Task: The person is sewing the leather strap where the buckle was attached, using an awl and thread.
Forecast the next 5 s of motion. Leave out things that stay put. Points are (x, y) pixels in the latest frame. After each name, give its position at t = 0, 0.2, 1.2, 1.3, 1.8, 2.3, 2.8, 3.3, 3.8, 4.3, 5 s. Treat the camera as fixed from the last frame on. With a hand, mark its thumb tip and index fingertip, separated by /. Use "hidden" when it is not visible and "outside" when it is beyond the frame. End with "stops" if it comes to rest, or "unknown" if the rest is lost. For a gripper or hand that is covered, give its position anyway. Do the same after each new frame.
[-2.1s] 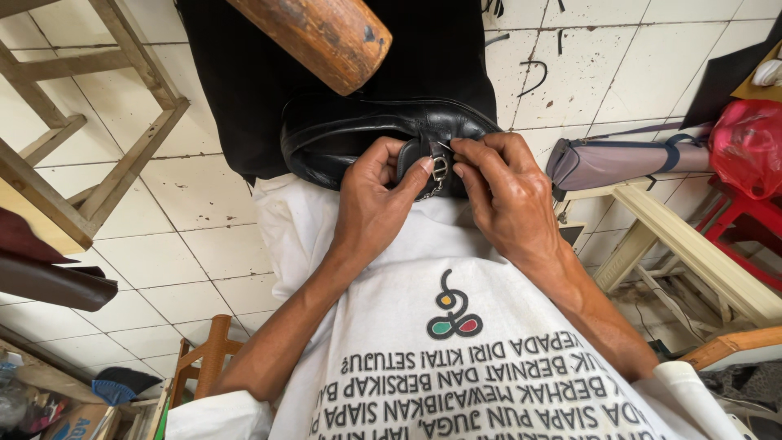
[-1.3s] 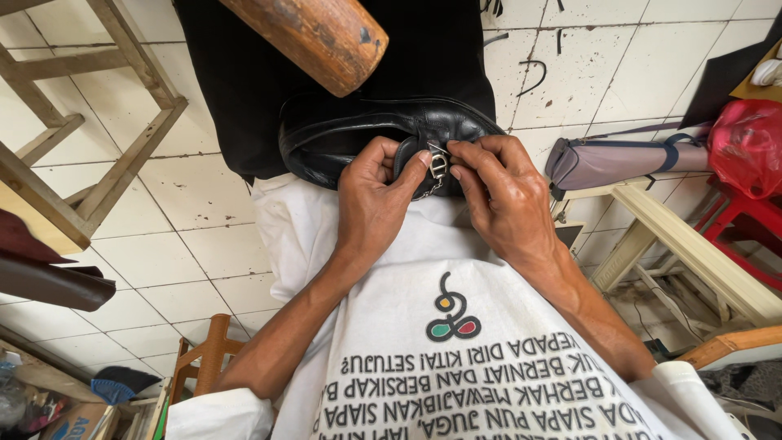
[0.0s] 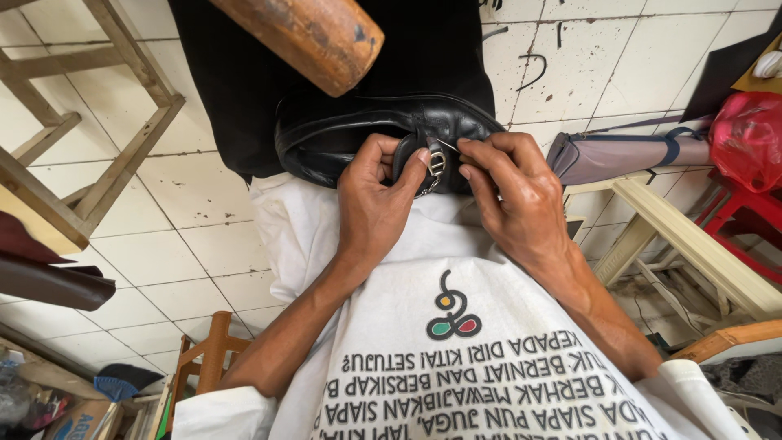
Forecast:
wooden-handled awl: (467, 158) (459, 161) (467, 157) (465, 157) (455, 156) (452, 154) (456, 155) (442, 168) (442, 173) (444, 151) (444, 152)
left hand: (424, 154)/(416, 158) (423, 155)/(415, 159) (425, 153)/(418, 151) (424, 152)/(419, 150) (421, 150)/(416, 149) (424, 148)/(418, 149) (427, 152)/(420, 145) (407, 164)/(404, 149) (406, 160)/(404, 147) (404, 151)/(399, 144) (402, 152)/(398, 145)
right hand: (465, 165)/(458, 145) (459, 166)/(449, 148) (468, 162)/(459, 143) (466, 160)/(457, 143) (457, 159)/(447, 142) (456, 158)/(450, 138) (454, 164)/(449, 140) (442, 171)/(437, 145) (444, 175)/(440, 152) (447, 152)/(438, 134) (450, 152)/(438, 134)

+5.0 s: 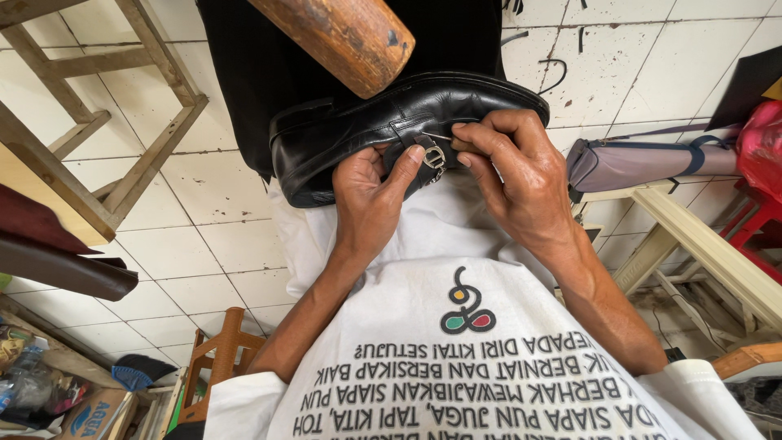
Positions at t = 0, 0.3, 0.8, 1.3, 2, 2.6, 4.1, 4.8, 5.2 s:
black leather loafer with metal buckle: (402, 130) (402, 131) (402, 130) (402, 132) (391, 118) (394, 118) (404, 128) stops
wooden-handled awl: (463, 144) (459, 145) (471, 137) (469, 143) (450, 129) (472, 102) (543, 80) (475, 157) (462, 151)
left hand: (421, 144)/(418, 138) (421, 144)/(417, 138) (423, 145)/(419, 137) (422, 145)/(418, 138) (430, 129)/(423, 119) (428, 132)/(425, 122) (424, 144)/(422, 127) stops
right hand: (469, 145)/(458, 126) (465, 145)/(455, 127) (465, 139)/(461, 120) (471, 148)/(468, 120) (445, 109)/(437, 123) (475, 124)/(478, 104) (512, 103)/(509, 52) (461, 166)/(463, 138) (451, 157)/(448, 129)

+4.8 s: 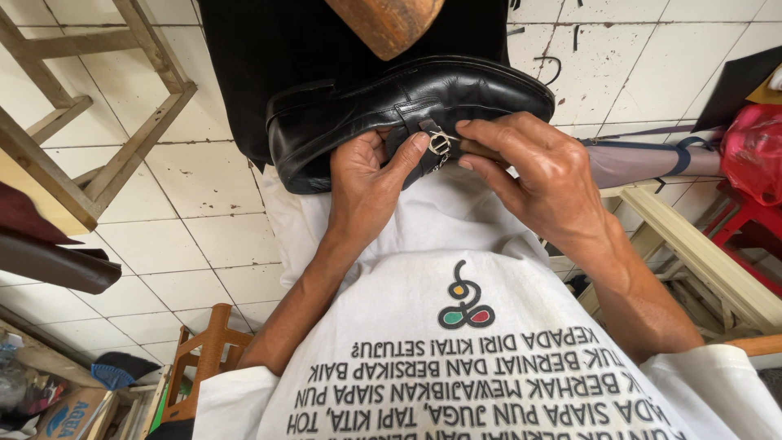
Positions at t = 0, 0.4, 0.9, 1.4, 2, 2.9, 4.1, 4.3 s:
wooden-handled awl: (477, 148) (463, 142) (460, 146) (464, 143) outside hidden hidden hidden
orange-handled flat screwdriver: hidden hidden hidden hidden hidden hidden (740, 128) (580, 157)
left hand: (425, 137)/(423, 121) (425, 137)/(421, 121) (425, 132)/(415, 121) (426, 127)/(415, 136) (420, 109)/(419, 113) (420, 82)/(417, 78) (421, 125)/(420, 116) (423, 119)/(417, 101)
right hand: (463, 157)/(465, 128) (452, 148)/(450, 118) (450, 145)/(451, 121) (452, 144)/(446, 127) unknown

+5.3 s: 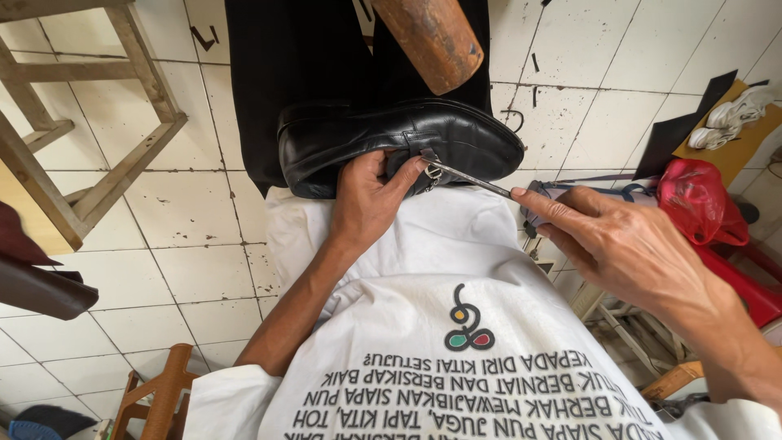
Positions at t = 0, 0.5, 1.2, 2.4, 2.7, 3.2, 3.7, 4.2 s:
black leather loafer with metal buckle: (397, 144) (399, 145) (403, 145) (410, 142) (407, 140) (409, 144) stops
orange-handled flat screwdriver: (513, 196) (516, 189) (510, 190) (487, 197) (496, 204) (522, 190) (499, 205) (476, 202)
left hand: (423, 159)/(418, 163) (427, 165)/(417, 154) (432, 159)/(415, 148) (429, 149)/(418, 138) (429, 150)/(418, 139) (425, 157)/(417, 144) (428, 153)/(416, 144) (428, 141)/(417, 131)
right hand: (556, 232)/(522, 185) (567, 231)/(524, 187) (555, 235)/(518, 183) (521, 252)/(492, 195) (516, 251)/(503, 196) (546, 218)/(526, 187) (514, 252)/(503, 198) (483, 240)/(476, 197)

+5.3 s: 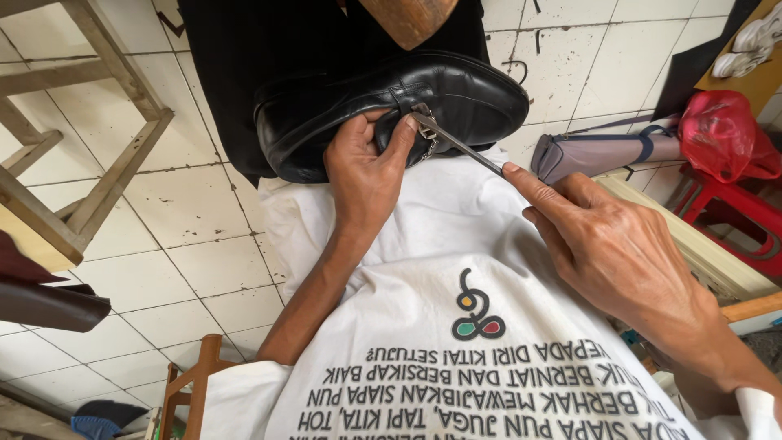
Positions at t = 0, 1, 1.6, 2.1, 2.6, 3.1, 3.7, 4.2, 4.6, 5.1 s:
black leather loafer with metal buckle: (391, 110) (388, 116) (387, 122) (385, 129) (389, 126) stops
orange-handled flat screwdriver: (505, 174) (491, 156) (503, 170) (536, 169) (505, 179) (495, 173) (495, 183) (501, 182) (500, 189) (494, 176)
left hand: (414, 120)/(400, 114) (432, 149)/(397, 108) (427, 147)/(393, 122) (422, 153)/(394, 136) (419, 154)/(397, 139) (413, 151)/(395, 142) (417, 152)/(399, 153) (417, 154)/(401, 147) (418, 153)/(402, 146) (413, 145)/(398, 141)
right hand: (536, 219)/(513, 162) (518, 197)/(496, 144) (533, 205)/(503, 157) (566, 206)/(536, 159) (533, 208)/(502, 170) (522, 198)/(487, 161) (527, 217)/(494, 174) (533, 217)/(502, 171) (530, 221)/(502, 177) (526, 212)/(495, 164)

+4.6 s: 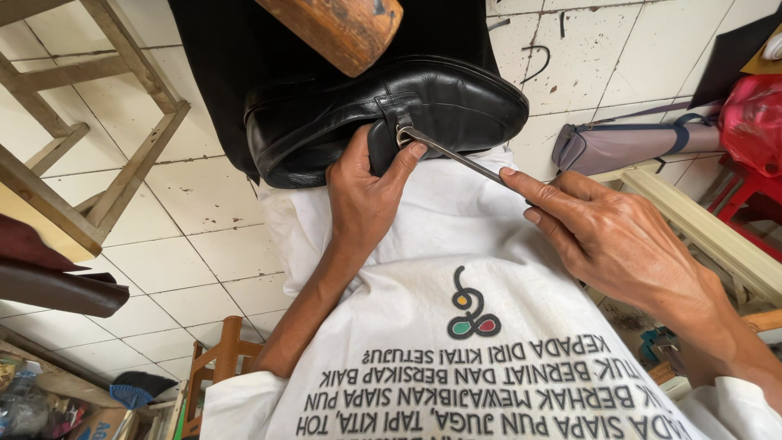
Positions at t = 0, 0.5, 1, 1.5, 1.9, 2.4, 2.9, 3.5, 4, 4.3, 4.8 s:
orange-handled flat screwdriver: (506, 182) (500, 168) (506, 178) (510, 179) (501, 165) (592, 104) (475, 118) (452, 114) (469, 114) (496, 177) (487, 192)
left hand: (419, 144)/(404, 137) (414, 136)/(400, 131) (421, 136)/(407, 145) (418, 143)/(405, 135) (413, 135)/(400, 134) (418, 151)/(405, 100) (396, 128)/(404, 110) (405, 128)/(413, 118) (419, 144)/(419, 127) (413, 144)/(409, 121) (412, 142)/(407, 123)
right hand: (536, 216)/(508, 170) (532, 207)/(501, 156) (533, 219)/(508, 165) (541, 216)/(510, 167) (532, 206)/(503, 151) (568, 141)/(586, 82) (426, 153)/(448, 127) (420, 134)/(430, 124) (425, 143)/(443, 126) (503, 200)/(497, 157) (503, 226)/(488, 189)

